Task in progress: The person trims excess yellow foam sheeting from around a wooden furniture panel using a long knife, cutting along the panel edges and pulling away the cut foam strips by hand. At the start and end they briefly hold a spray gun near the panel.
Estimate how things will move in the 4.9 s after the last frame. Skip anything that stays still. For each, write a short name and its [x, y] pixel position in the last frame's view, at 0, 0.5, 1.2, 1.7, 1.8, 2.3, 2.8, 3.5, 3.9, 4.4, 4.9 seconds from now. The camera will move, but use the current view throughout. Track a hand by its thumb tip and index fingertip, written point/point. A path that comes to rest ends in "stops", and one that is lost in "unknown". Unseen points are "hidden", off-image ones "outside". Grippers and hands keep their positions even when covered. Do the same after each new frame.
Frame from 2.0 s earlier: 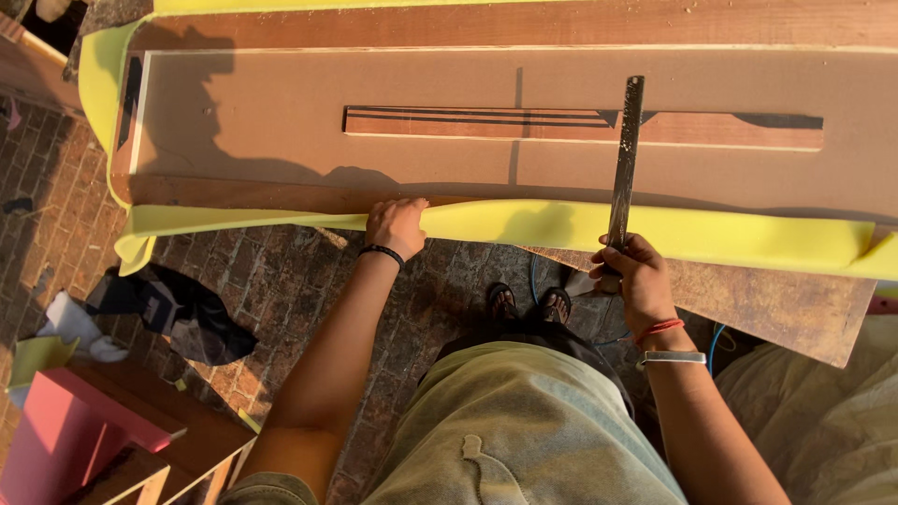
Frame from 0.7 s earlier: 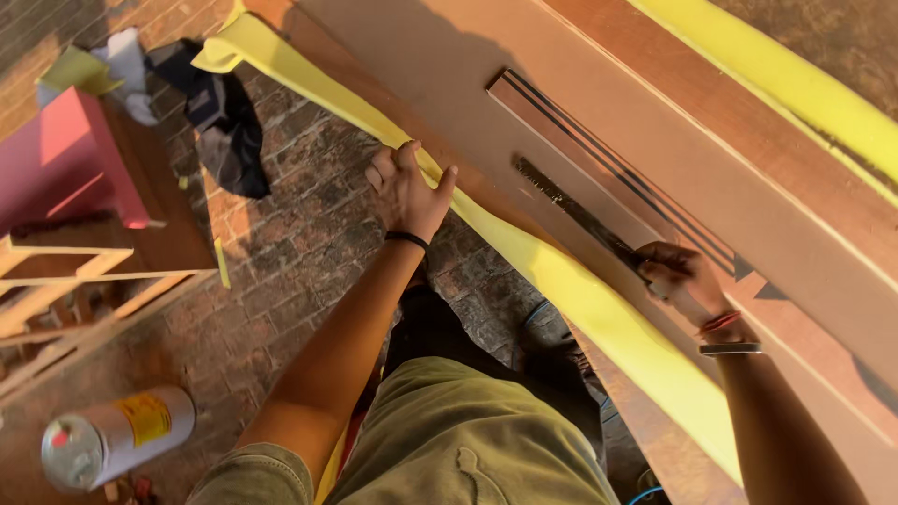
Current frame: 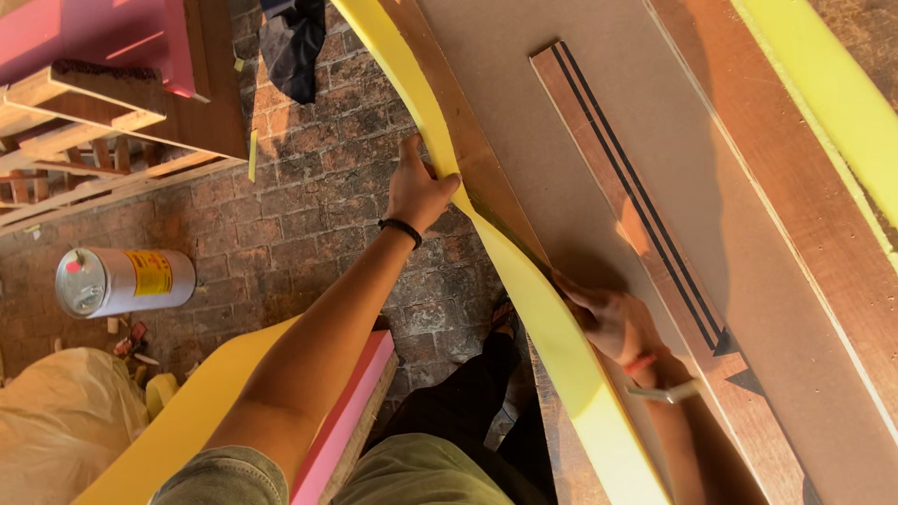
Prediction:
long metal knife blade: [544, 267] [573, 314] [609, 386] hidden hidden hidden outside outside [819, 500] outside [646, 483]
yellow foam strip with wide end: [442, 157] [445, 159] [484, 245] [536, 304] [534, 306] [518, 305] [592, 420] [574, 386] [517, 306] [458, 228] [473, 337]
left hand: [454, 178]/[421, 138] [457, 164]/[407, 130] [482, 254]/[453, 212] [570, 314]/[493, 269] [555, 317]/[496, 271] [521, 319]/[487, 277] [623, 433]/[601, 416] [597, 422]/[605, 389] [557, 342]/[610, 323] [549, 254]/[572, 232] [636, 465]/[643, 443]
right hand: [569, 318]/[562, 281] [594, 336]/[570, 304] [629, 419]/[611, 391] [630, 428]/[616, 400] [621, 433]/[613, 400] [668, 494]/[651, 466] outside outside outside outside [560, 503]/[587, 504]

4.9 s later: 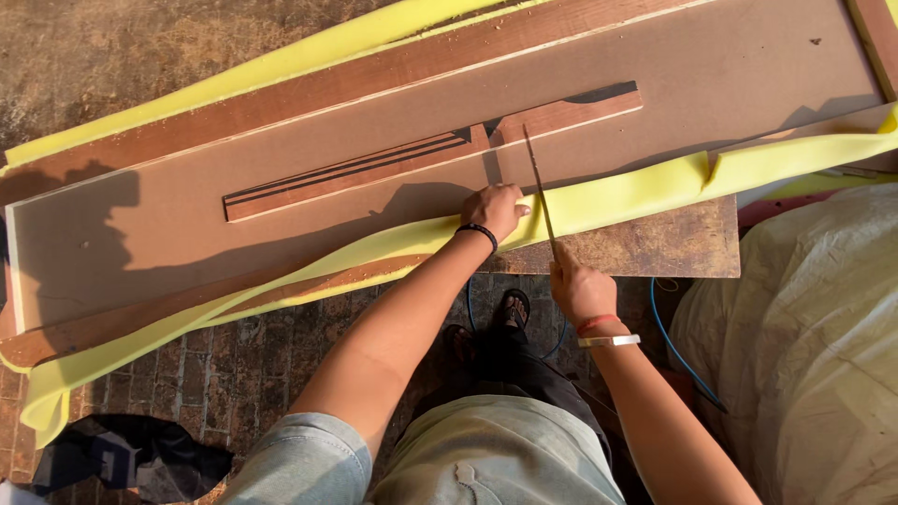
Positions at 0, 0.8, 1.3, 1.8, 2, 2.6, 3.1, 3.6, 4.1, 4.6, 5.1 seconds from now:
long metal knife blade: [543, 203] [534, 173] [611, 78] [697, 50] [716, 4] [672, 4] [613, 48] [465, 48] [333, 87] [74, 163] outside
yellow foam strip with wide end: [302, 274] [264, 233] [384, 45] [399, 61] [399, 61] [399, 61] [399, 61] [195, 205] [36, 255] outside outside
long yellow foam strip: [281, 65] [281, 65] [281, 65] [281, 65] [281, 65] [383, 14] [316, 44] [308, 31] outside outside [38, 166]
left hand: [532, 208]/[520, 201] [430, 86]/[423, 101] [460, 46]/[455, 52] [562, 48]/[560, 27] outside [647, 11]/[650, 10] [476, 79]/[473, 71] [367, 116]/[336, 86] outside outside outside
right hand: [558, 272]/[563, 251] [547, 254]/[552, 229] [589, 156]/[603, 137] [676, 124]/[691, 114] [704, 75]/[717, 63] [687, 68]/[688, 54] [631, 120]/[632, 98] [495, 118]/[492, 99] [363, 150]/[366, 132] [135, 217]/[141, 204] [10, 120]/[19, 87]

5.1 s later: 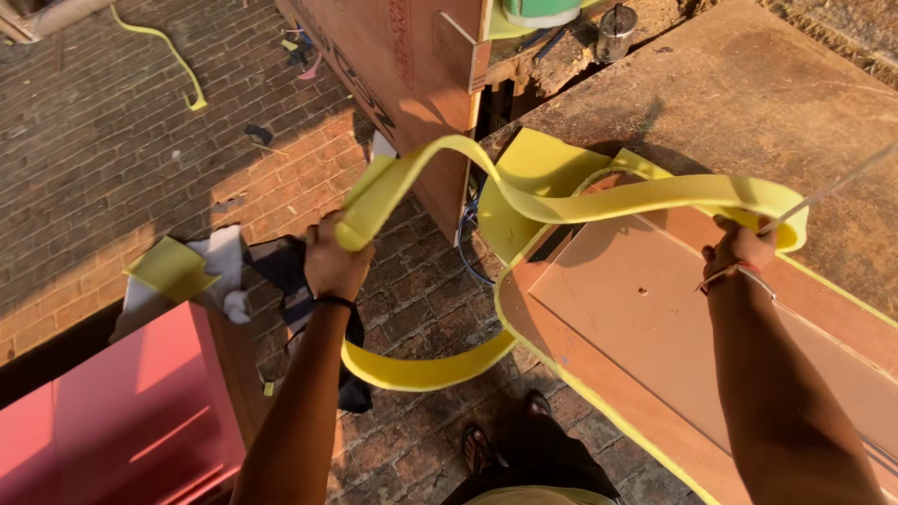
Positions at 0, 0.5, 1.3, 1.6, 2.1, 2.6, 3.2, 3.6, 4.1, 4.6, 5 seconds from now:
long metal knife blade: [828, 189] [786, 232] [652, 215] [549, 180] [593, 130] [578, 301] [554, 392] outside outside outside outside
yellow foam strip with wide end: [414, 373] [468, 237] [501, 134] [459, 136] [458, 142] [510, 151] [459, 70] [227, 300] outside outside outside
long yellow foam strip: [617, 203] [660, 224] [604, 150] [548, 169] [551, 128] [600, 133] [534, 58] [160, 358] outside outside outside
left hand: [365, 241]/[338, 216] [472, 215]/[458, 215] [507, 182]/[497, 182] [539, 162]/[530, 163] [543, 180]/[552, 188] [564, 150]/[573, 156] [536, 132]/[543, 146] [288, 397]/[309, 407] outside outside outside
right hand: [719, 212]/[752, 200] [728, 253]/[793, 266] [603, 225]/[656, 229] [505, 216]/[550, 227] [548, 161]/[545, 150] [541, 313]/[567, 335] [502, 346]/[509, 368] [241, 427]/[252, 431] [103, 457]/[116, 458] outside outside

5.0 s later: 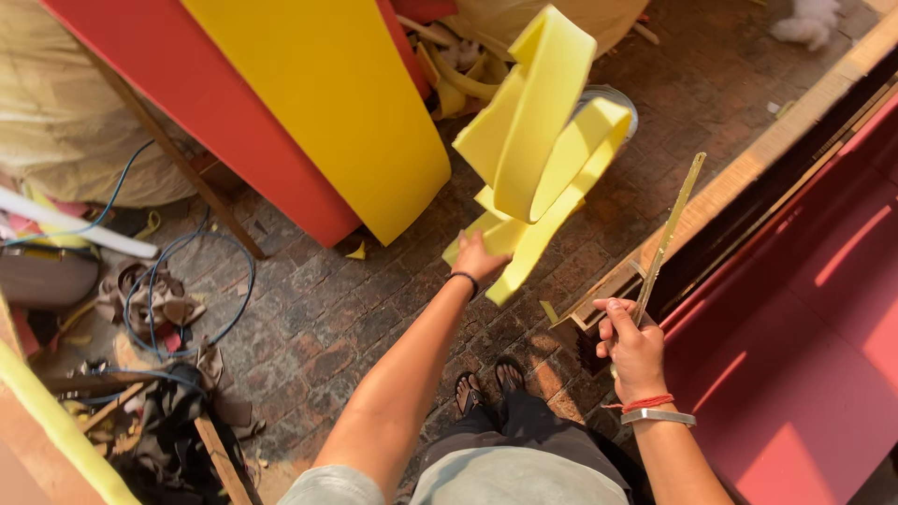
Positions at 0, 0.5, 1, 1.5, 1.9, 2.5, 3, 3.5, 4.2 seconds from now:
long metal knife blade: [666, 245] [315, 171] outside outside outside outside outside outside hidden
long foam-backed wooden panel: [35, 456] [35, 456] [35, 456] [35, 456] [35, 456] outside outside outside outside
yellow foam strip with wide end: [540, 210] [506, 216] stops
long yellow foam strip: [536, 112] [491, 228] stops
left hand: [511, 256]/[478, 224] [295, 328]/[280, 329] [105, 443]/[106, 440] [20, 482]/[23, 480] outside outside outside outside outside
right hand: [613, 302]/[599, 305] [365, 236]/[359, 247] [111, 342]/[115, 353] [35, 344]/[42, 347] outside/[12, 316] [52, 315]/[74, 318] [60, 312]/[76, 322] outside outside

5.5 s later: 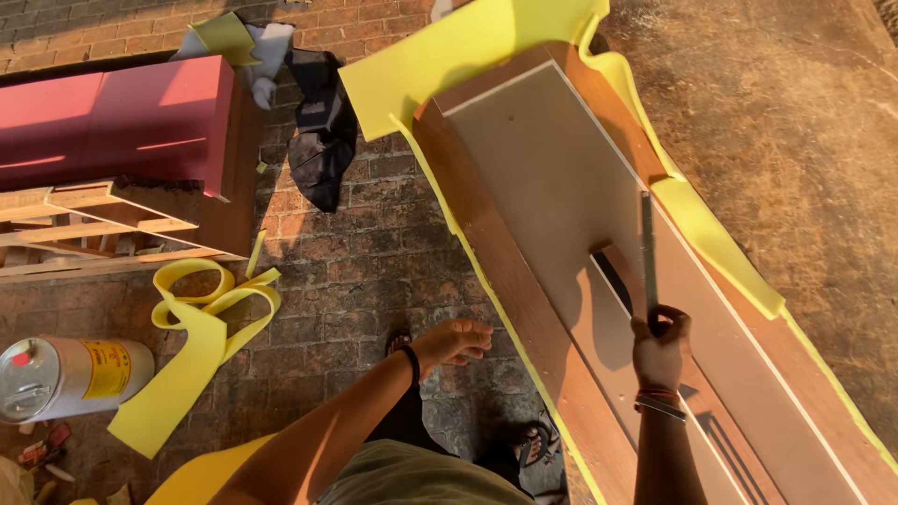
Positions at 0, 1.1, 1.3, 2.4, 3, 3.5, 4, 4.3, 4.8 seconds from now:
long metal knife blade: [650, 260] [547, 253] stops
long foam-backed wooden panel: [659, 323] [659, 323] [603, 325] [517, 253] [437, 173] stops
left hand: [488, 338]/[490, 333] [388, 82]/[400, 96] [398, 64]/[408, 78] [414, 49]/[420, 71] outside outside outside outside outside
right hand: [635, 319]/[654, 312] [503, 120]/[509, 126] [488, 151]/[509, 169] [421, 120]/[446, 131] [528, 25]/[550, 20] outside [669, 2]/[716, 0] outside outside

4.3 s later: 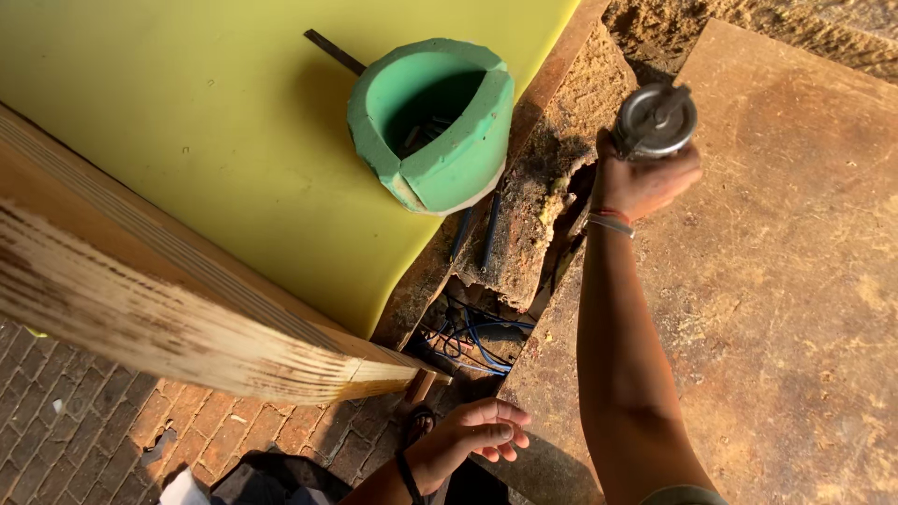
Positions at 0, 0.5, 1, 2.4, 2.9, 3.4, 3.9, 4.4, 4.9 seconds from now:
metal spray gun: [650, 126] [638, 473] outside outside outside outside outside outside outside
left hand: [508, 428]/[525, 421] [528, 490]/[527, 430] outside outside outside outside outside outside outside
right hand: [609, 134]/[686, 137] [619, 410]/[752, 379] outside outside outside outside outside outside outside

